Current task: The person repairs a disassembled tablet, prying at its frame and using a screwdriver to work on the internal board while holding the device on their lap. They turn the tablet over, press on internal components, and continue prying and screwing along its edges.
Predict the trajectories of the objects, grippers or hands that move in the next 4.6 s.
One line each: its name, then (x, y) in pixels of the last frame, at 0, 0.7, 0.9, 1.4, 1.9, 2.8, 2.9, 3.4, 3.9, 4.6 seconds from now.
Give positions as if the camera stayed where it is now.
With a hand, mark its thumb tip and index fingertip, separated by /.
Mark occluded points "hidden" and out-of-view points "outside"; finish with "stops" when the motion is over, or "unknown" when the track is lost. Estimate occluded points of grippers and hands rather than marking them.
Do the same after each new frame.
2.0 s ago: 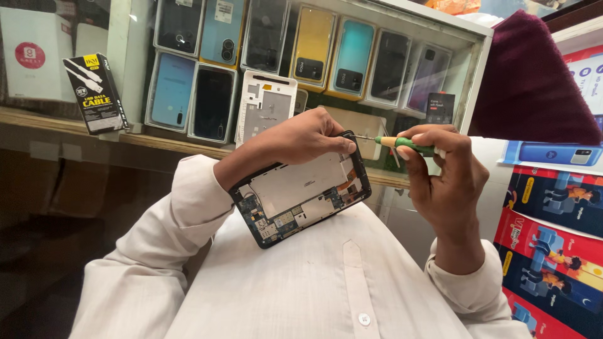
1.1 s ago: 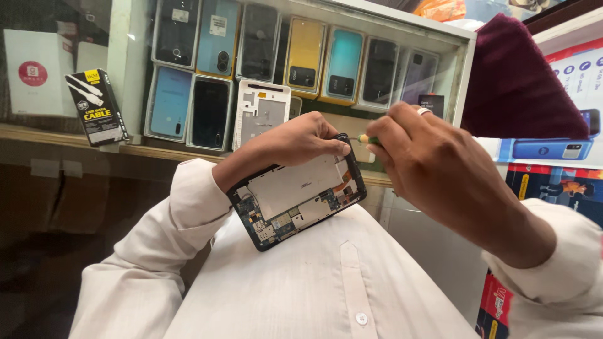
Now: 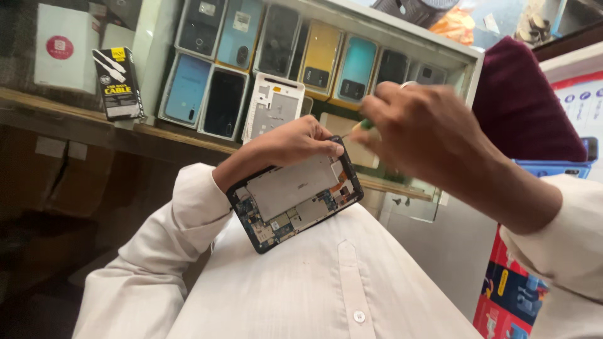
opened black tablet: (295, 195) (288, 199) (287, 199) (284, 197) (283, 197) (276, 195) stops
green and yellow screwdriver: (365, 125) (352, 127) (350, 126) (347, 127) (344, 127) (363, 139) (373, 149) (370, 162) (368, 159) (364, 159)
left hand: (340, 151)/(336, 161) (330, 152)/(327, 160) (329, 152)/(325, 160) (326, 151)/(322, 159) (325, 150)/(321, 158) (318, 147)/(314, 157) stops
right hand: (352, 134)/(377, 120) (338, 143)/(361, 121) (339, 140)/(371, 128) (339, 137)/(364, 128) (338, 144)/(349, 119) (360, 147)/(371, 140) (366, 156)/(376, 147) (364, 170)/(371, 161) (360, 168)/(367, 158) (359, 169)/(365, 160)

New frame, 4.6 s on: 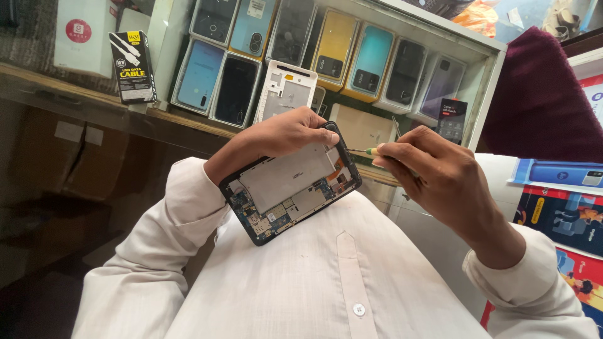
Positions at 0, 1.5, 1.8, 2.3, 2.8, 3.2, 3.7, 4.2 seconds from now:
opened black tablet: (290, 184) (287, 191) (286, 192) (285, 192) (284, 193) (283, 189) (283, 191) (268, 201)
green and yellow screwdriver: (383, 153) (371, 152) (373, 151) (367, 154) (360, 149) (357, 150) (355, 149) (386, 138)
left hand: (336, 138)/(328, 151) (335, 148)/(326, 161) (332, 147)/(324, 159) (332, 147)/(323, 159) (330, 148)/(321, 158) (329, 145)/(318, 157) (331, 143)/(319, 155) (300, 151)/(318, 152)
right hand: (377, 163)/(383, 154) (359, 164)/(393, 157) (360, 161)/(387, 154) (358, 170)/(381, 156) (354, 158)/(367, 149) (348, 159)/(379, 157) (348, 156)/(372, 155) (392, 140)/(384, 128)

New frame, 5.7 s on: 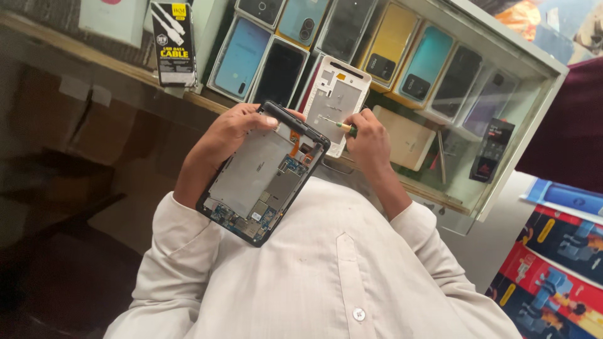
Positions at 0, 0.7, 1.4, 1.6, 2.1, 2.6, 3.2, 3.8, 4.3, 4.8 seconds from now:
opened black tablet: (263, 174) (264, 153) (271, 151) (272, 150) (275, 151) (285, 153) (287, 158) (289, 159) (289, 164) (289, 165)
green and yellow screwdriver: (348, 129) (363, 138) (357, 146) (355, 148) (358, 147) (369, 152) (377, 146) (399, 149) (391, 171) (388, 172)
left hand: (273, 124)/(296, 119) (292, 116)/(317, 118) (310, 119)/(330, 122) (313, 119)/(330, 124) (318, 118)/(327, 128) (332, 121)/(341, 132) (331, 125)/(336, 136) (333, 129)/(349, 136) (333, 130)/(333, 140) (332, 131)/(333, 140)
right hand: (340, 124)/(341, 114) (338, 140)/(343, 138) (338, 141)/(344, 137) (337, 141)/(342, 133) (343, 142)/(344, 131) (352, 143)/(356, 133) (355, 145)/(358, 147) (404, 151)/(409, 146) (394, 177)/(406, 168) (391, 178)/(402, 168)

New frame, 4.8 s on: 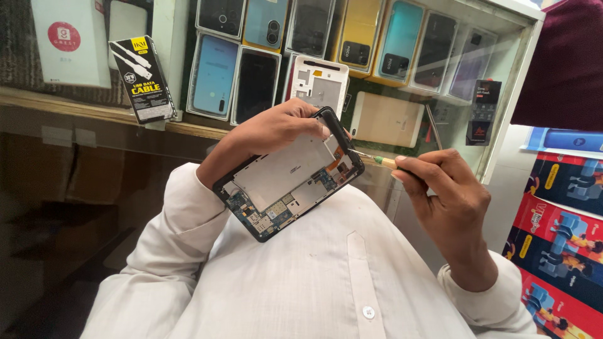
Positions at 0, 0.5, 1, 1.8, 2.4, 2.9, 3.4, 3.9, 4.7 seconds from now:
opened black tablet: (288, 175) (295, 177) (303, 179) (324, 188) (341, 193) (350, 190) (348, 195) (342, 195) (313, 216)
green and yellow screwdriver: (389, 164) (397, 172) (388, 160) hidden hidden hidden hidden (466, 138) (411, 137)
left hand: (324, 132)/(326, 141) (335, 138)/(334, 149) (340, 137)/(336, 147) (365, 141)/(364, 149) (389, 146)/(383, 154) (399, 142)/(393, 149) (398, 148)/(390, 155) (382, 142)/(391, 144) (302, 165)/(319, 149)
right hand: (393, 170)/(402, 158) (404, 184)/(390, 163) (391, 178)/(407, 164) (439, 182)/(434, 175) (426, 175)/(458, 168) (444, 170)/(468, 167) (437, 181)/(453, 183) (474, 151)/(469, 120) (390, 130)/(384, 130)

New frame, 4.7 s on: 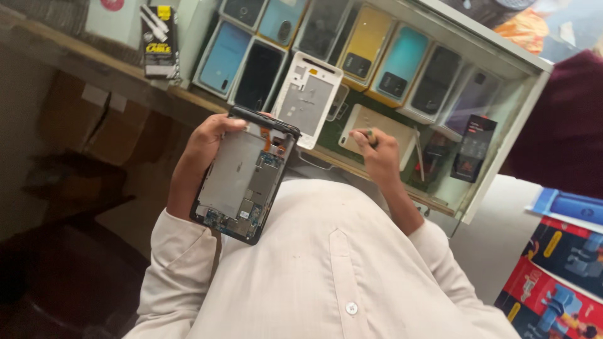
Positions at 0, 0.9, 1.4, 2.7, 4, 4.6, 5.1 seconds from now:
opened black tablet: (245, 175) (218, 180) (223, 162) (237, 164) (250, 165) (249, 166) (245, 167)
green and yellow screwdriver: (369, 137) (307, 86) (318, 132) (327, 124) (341, 129) stops
left hand: (241, 121)/(267, 116) (214, 126)/(231, 126) (230, 114)/(248, 118) (249, 116)/(269, 119) (264, 119)/(281, 124) (263, 120)/(281, 124) (260, 120)/(276, 124)
right hand: (350, 126)/(347, 126) (295, 81)/(300, 74) (290, 126)/(301, 129) (304, 136)/(307, 135) (322, 142)/(323, 143) (314, 144)/(320, 143) (312, 145)/(317, 143)

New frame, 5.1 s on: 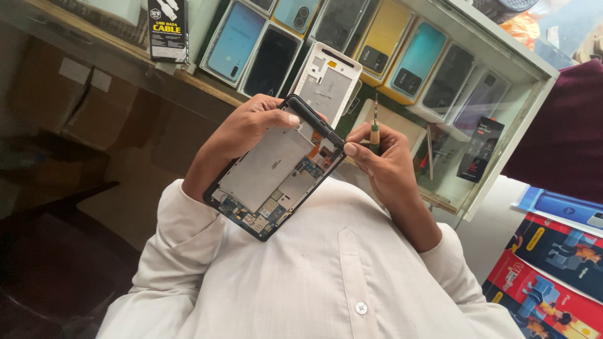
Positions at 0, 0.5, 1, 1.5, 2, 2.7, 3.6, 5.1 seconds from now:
green and yellow screwdriver: (374, 135) (376, 141) (376, 141) (375, 143) (365, 161) (368, 151) (388, 149) (383, 178)
left hand: (295, 120)/(309, 124) (287, 120)/(303, 123) (287, 120)/(305, 122) (289, 121)/(306, 123) (287, 123)/(303, 125) (285, 128)/(304, 128) (292, 128)/(303, 134) (302, 136)/(306, 143)
right hand: (349, 148)/(352, 146) (343, 150)/(346, 145) (347, 149)/(347, 143) (344, 149)/(346, 147) (344, 152)/(347, 150) (342, 159)/(345, 153) (391, 146)/(376, 135) (390, 187)/(395, 174)

